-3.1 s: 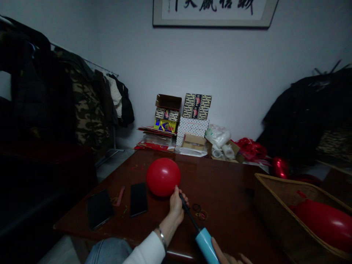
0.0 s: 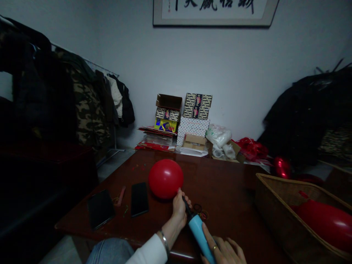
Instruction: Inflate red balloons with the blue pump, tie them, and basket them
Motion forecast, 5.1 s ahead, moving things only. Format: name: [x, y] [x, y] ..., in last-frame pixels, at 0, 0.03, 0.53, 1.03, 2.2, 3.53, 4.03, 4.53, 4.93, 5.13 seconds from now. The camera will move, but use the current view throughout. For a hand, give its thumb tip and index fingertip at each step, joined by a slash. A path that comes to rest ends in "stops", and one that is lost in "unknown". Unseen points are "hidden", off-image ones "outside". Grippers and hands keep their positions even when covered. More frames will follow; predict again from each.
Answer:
round red balloon: [166, 179] [166, 179] [163, 177] [165, 179] [166, 178] [159, 177] [168, 176] [171, 176] [173, 176] [174, 177]
blue hand pump: hidden hidden hidden [200, 230] hidden hidden [233, 205] [233, 204] [235, 213] [235, 213]

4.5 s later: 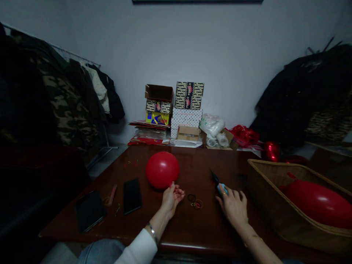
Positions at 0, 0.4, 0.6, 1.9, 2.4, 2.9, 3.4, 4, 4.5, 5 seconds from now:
round red balloon: [162, 170] [164, 171] [166, 171] [172, 173] [176, 172] [173, 175] [182, 173] [196, 190] [184, 221] [180, 206]
blue hand pump: [224, 193] [227, 201] stops
small rubber band: hidden hidden hidden [188, 191] [189, 192] [190, 192] [196, 196] hidden hidden hidden
left hand: [174, 183]/[177, 187] [175, 183]/[178, 189] [176, 184]/[179, 189] [188, 190]/[189, 196] [187, 190]/[189, 197] [190, 192]/[191, 200] [189, 192]/[189, 200] [179, 190]/[176, 193] [182, 191]/[185, 191] [177, 180]/[177, 181]
right hand: [220, 196]/[220, 185] [204, 199]/[200, 193] [202, 200]/[198, 195] [191, 191]/[188, 193] [193, 190]/[192, 187] [192, 193]/[191, 187] [189, 194]/[203, 174] [183, 195]/[181, 186] [182, 198]/[178, 195] [183, 191]/[182, 176]

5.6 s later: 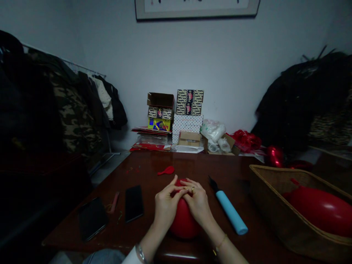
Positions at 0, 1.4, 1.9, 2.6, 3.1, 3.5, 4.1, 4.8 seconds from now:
round red balloon: [184, 213] [188, 218] [188, 226] [180, 226] [183, 228] [184, 228] [185, 230] [183, 225]
left hand: [184, 190]/[185, 190] [179, 204]/[179, 206] [181, 212]/[169, 218] [186, 210]/[184, 191] [184, 202]/[191, 196] [179, 199]/[188, 203] [177, 199]/[178, 199] [176, 199]/[179, 197]
right hand: [182, 190]/[177, 188] [180, 212]/[180, 217] [184, 207]/[181, 207] [183, 202]/[176, 200] [189, 200]/[184, 186] [188, 199]/[187, 203] [185, 192]/[184, 182] [183, 199]/[182, 201]

